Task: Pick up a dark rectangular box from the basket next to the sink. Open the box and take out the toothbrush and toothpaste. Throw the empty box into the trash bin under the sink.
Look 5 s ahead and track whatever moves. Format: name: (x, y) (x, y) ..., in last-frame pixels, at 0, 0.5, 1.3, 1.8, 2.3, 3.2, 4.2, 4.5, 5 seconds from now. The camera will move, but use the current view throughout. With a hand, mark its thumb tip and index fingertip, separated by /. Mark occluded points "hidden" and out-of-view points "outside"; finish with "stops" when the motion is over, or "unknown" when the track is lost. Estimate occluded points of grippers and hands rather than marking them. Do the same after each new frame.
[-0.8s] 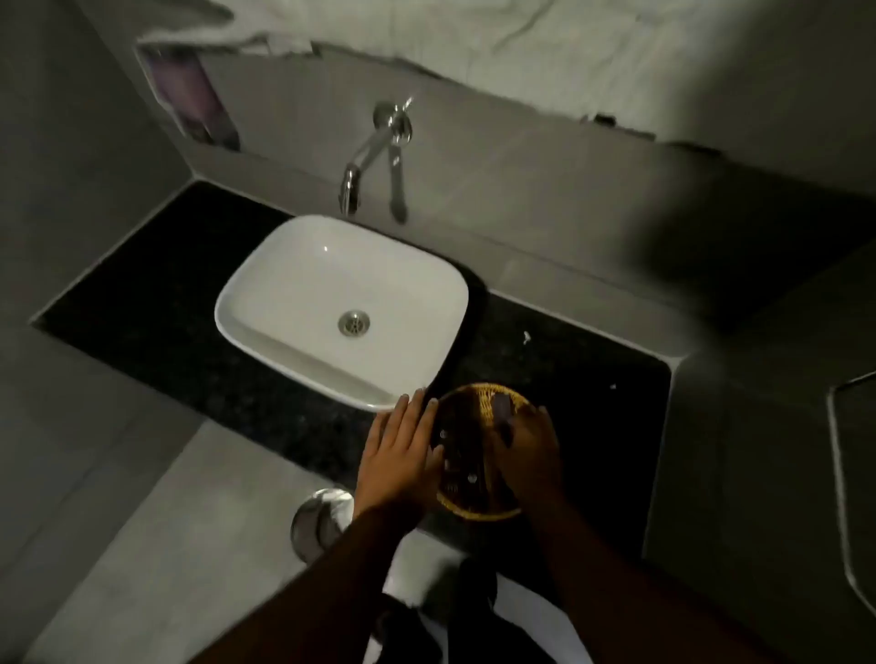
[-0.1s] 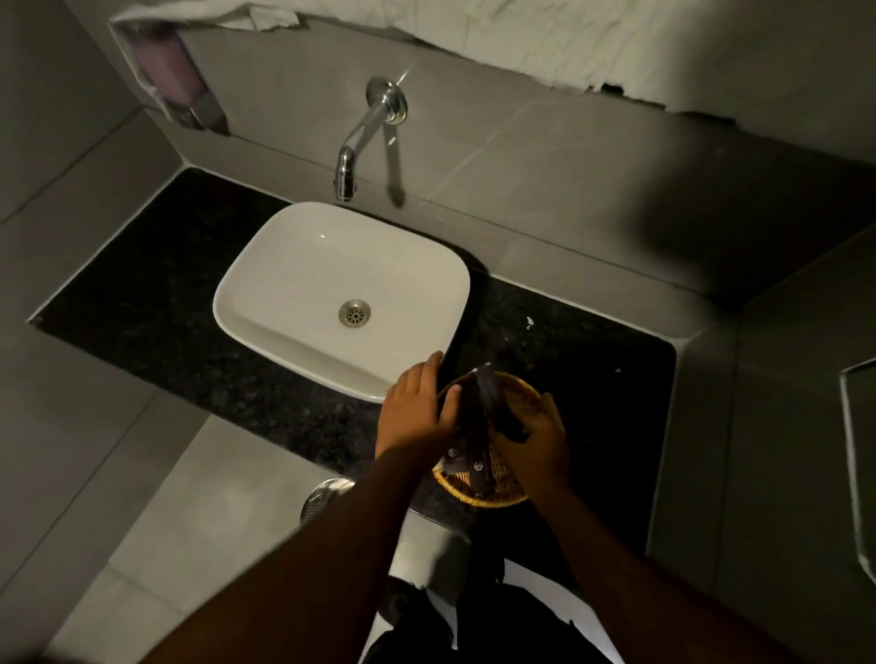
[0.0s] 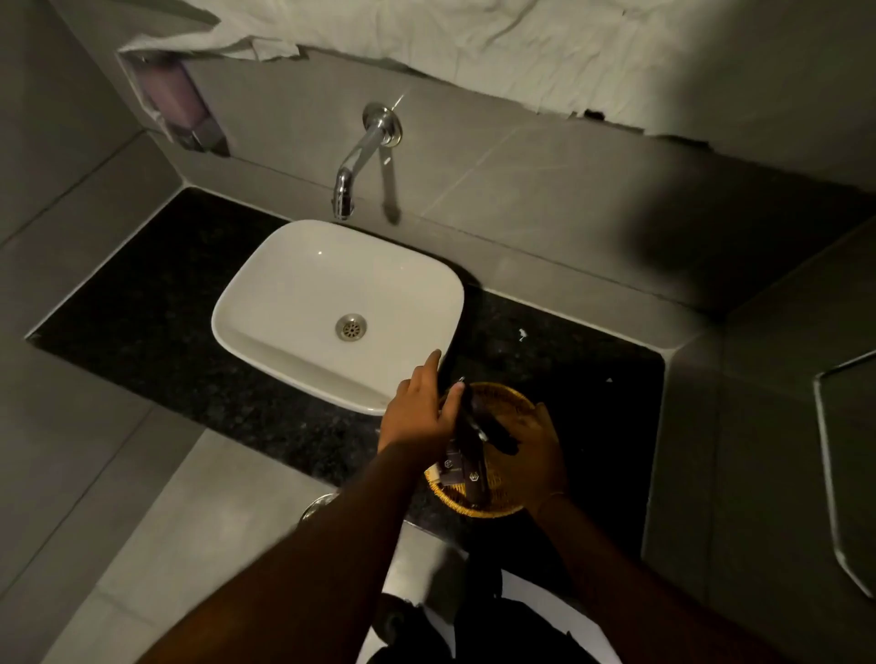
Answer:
dark rectangular box: (486, 422) (471, 427) (477, 403) (394, 406) (403, 424) (503, 407) (427, 385) (269, 456) (298, 609)
white toothbrush: hidden hidden hidden hidden hidden hidden (494, 448) (408, 475) (435, 535)
small toothpaste tube: hidden hidden hidden hidden hidden hidden (509, 489) (452, 490) (472, 528)
left hand: (459, 383)/(439, 354) (426, 400)/(445, 380) (492, 419)/(491, 378) (473, 447)/(464, 417) (475, 448)/(466, 423) (519, 425)/(519, 401) (429, 370)/(419, 356) (239, 421)/(240, 414) (308, 565)/(311, 585)
right hand: (485, 440)/(489, 432) (483, 453)/(484, 435) (506, 373)/(483, 397) (481, 417)/(467, 422) (487, 426)/(460, 427) (485, 428)/(473, 435) (480, 437)/(491, 458) (420, 464)/(421, 468) (427, 479)/(431, 479)

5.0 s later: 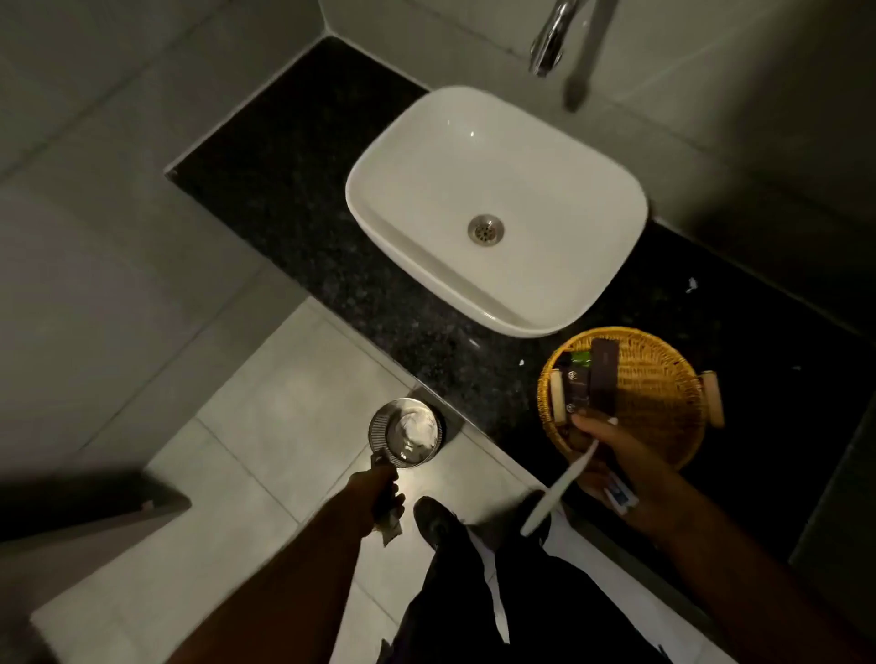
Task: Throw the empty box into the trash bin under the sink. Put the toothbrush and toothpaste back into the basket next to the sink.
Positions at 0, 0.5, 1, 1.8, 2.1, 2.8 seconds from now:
white toothbrush: (564, 483) (569, 534) (589, 462) (632, 386) (632, 402) (641, 408)
small toothpaste tube: (616, 490) (609, 541) (649, 490) (659, 456) (658, 442) (656, 413)
left hand: (400, 463)/(400, 482) (385, 453)/(384, 461) (509, 415)/(517, 429) (627, 388)/(640, 407) (632, 388)/(643, 404) (634, 389)/(636, 397)
right hand: (569, 421)/(571, 421) (565, 467)/(561, 476) (615, 393)/(608, 422) (664, 435)/(653, 413) (661, 423)/(661, 424) (666, 429)/(668, 429)

